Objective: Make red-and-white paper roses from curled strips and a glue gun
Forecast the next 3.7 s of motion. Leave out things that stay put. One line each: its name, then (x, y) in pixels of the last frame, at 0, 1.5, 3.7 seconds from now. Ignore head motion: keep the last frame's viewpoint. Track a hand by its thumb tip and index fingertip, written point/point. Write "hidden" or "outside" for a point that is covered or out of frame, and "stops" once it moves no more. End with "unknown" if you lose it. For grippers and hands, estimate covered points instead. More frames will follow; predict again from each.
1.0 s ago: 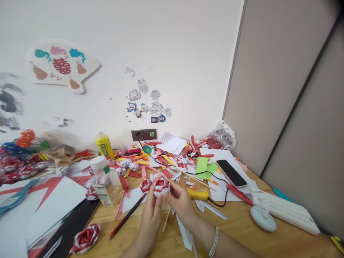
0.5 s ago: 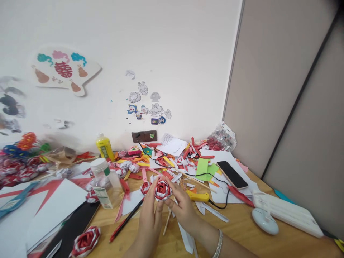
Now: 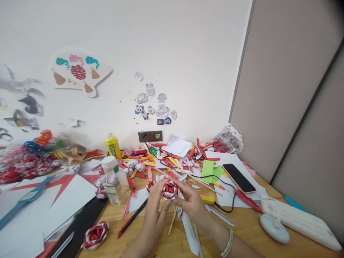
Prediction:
red-and-white paper rose: (170, 190) (153, 226) (113, 218)
red-and-white paper rose: (96, 235) (134, 237) (119, 256)
left hand: (167, 198)/(167, 182) (132, 245)/(136, 218) (134, 257)/(130, 232)
right hand: (173, 201)/(169, 178) (155, 239)/(152, 217) (156, 249)/(156, 207)

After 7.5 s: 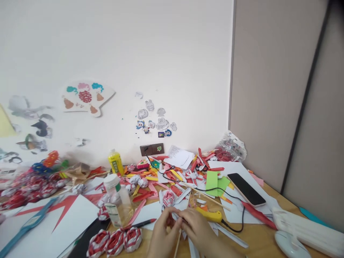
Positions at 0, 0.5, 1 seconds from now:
bunch of red and white folded paper strips: (175, 214) (172, 216) (157, 212)
left hand: (180, 217)/(179, 215) (172, 213)/(172, 221) (160, 208)/(165, 214)
right hand: (178, 221)/(176, 223) (180, 221)/(181, 227) (148, 182)/(149, 178)

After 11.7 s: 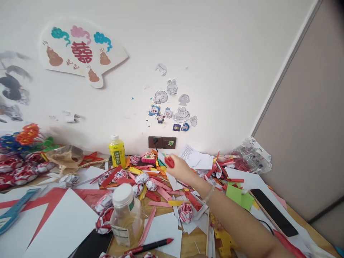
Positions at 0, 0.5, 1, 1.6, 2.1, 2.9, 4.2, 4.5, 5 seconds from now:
bunch of red and white folded paper strips: hidden hidden (182, 239) (196, 245) (195, 248) (187, 243) (199, 250) stops
right hand: (168, 172)/(167, 168) (163, 202)/(164, 198) (190, 206)/(191, 193) (212, 224)/(191, 222) (205, 206)/(202, 207) (200, 241)/(197, 250) (205, 243)/(204, 249) (206, 248)/(203, 251) (210, 249)/(204, 249)

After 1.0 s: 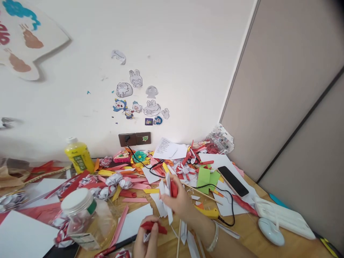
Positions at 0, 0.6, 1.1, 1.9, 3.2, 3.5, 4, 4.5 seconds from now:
bunch of red and white folded paper strips: (153, 228) (165, 229) (166, 232) (158, 230) (168, 233) (167, 232) (168, 231) (164, 233)
left hand: (154, 223)/(156, 223) (173, 237)/(155, 218) (171, 233)/(165, 219) (170, 223)/(163, 221) (171, 228)/(170, 217) (170, 227)/(171, 223) (169, 228)/(171, 229) (168, 231)/(168, 230)
right hand: (159, 196)/(160, 185) (178, 207)/(160, 211) (177, 193)/(175, 195) (171, 224)/(169, 233) (173, 225)/(172, 230) (174, 229)/(171, 232) (177, 228)/(171, 230) (169, 233)/(168, 233)

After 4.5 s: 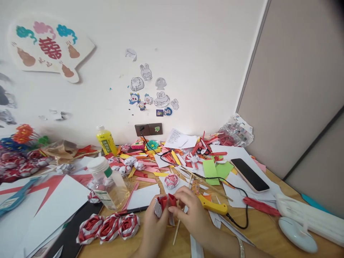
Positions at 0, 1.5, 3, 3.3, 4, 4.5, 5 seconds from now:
bunch of red and white folded paper strips: (166, 205) (157, 206) (169, 207) (157, 201) (161, 202) (158, 200) (155, 202)
left hand: (169, 204)/(169, 203) (168, 198)/(160, 195) (177, 204)/(175, 198) (168, 196)/(165, 194) (173, 198)/(169, 197) (171, 195)/(167, 198) (167, 197)/(163, 201)
right hand: (170, 206)/(169, 206) (170, 206)/(172, 213) (177, 153)/(179, 150) (179, 159)/(178, 161) (183, 166)/(185, 162) (179, 167)/(178, 170) (168, 196)/(171, 204)

